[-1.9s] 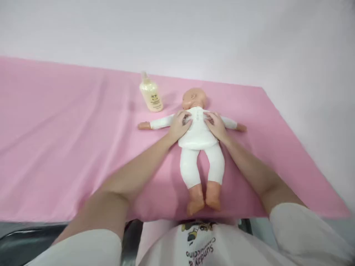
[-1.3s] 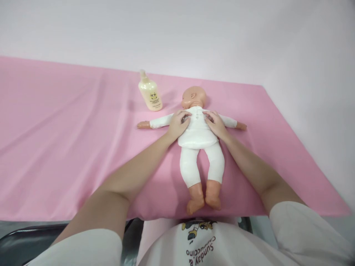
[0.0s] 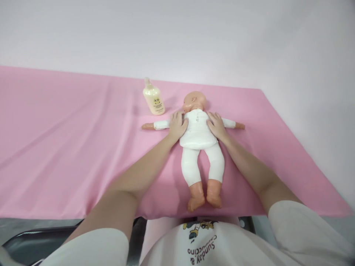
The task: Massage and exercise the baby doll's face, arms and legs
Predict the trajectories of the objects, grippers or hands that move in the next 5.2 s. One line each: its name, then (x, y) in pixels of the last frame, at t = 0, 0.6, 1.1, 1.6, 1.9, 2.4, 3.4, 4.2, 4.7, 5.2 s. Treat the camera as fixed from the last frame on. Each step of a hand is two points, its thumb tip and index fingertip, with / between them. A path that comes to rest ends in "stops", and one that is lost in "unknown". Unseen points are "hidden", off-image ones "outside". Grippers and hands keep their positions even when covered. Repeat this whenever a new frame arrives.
left hand: (186, 119)/(186, 116) (179, 117)/(177, 119) (172, 118)/(172, 121) unknown
right hand: (207, 120)/(204, 112) (216, 118)/(216, 114) (216, 118)/(216, 115) (182, 150)/(176, 141) (184, 147)/(177, 145) (207, 122)/(205, 113) (204, 126)/(204, 127) unknown

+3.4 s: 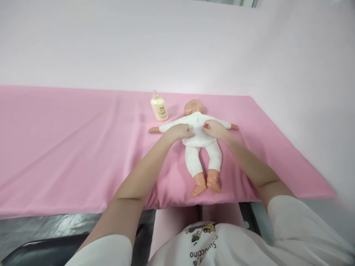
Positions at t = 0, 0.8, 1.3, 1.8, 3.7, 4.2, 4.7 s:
left hand: (194, 135)/(188, 135) (195, 138)/(196, 140) (195, 133)/(198, 130) (197, 129)/(197, 132) (187, 141)/(191, 140) (189, 135)/(192, 134) (189, 129)/(193, 125)

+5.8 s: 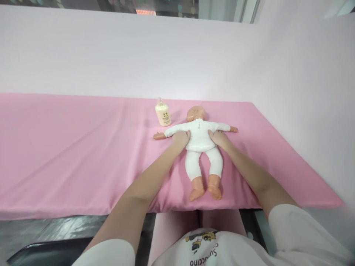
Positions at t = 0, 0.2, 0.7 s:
left hand: (189, 131)/(186, 136) (189, 133)/(181, 134) (195, 133)/(189, 126)
right hand: (209, 130)/(215, 130) (207, 130)/(211, 128) (207, 130)/(209, 124)

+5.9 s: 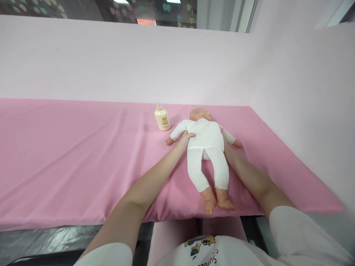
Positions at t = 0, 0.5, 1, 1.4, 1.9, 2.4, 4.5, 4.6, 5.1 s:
baby doll in white outfit: (206, 140) (204, 141) (203, 142) (203, 142) (200, 144) (198, 148) (201, 149) stops

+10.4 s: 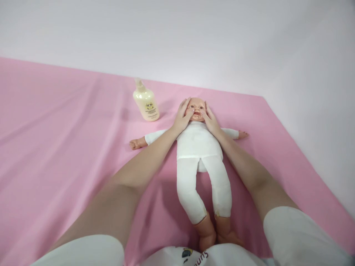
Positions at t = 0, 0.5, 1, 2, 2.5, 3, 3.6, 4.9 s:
left hand: (194, 109)/(191, 98) (193, 107)/(186, 100) (184, 102)/(189, 103) (195, 109)/(187, 100) (192, 107)/(188, 99) (190, 105)/(188, 100) (183, 106)/(186, 103) (185, 110)/(186, 104)

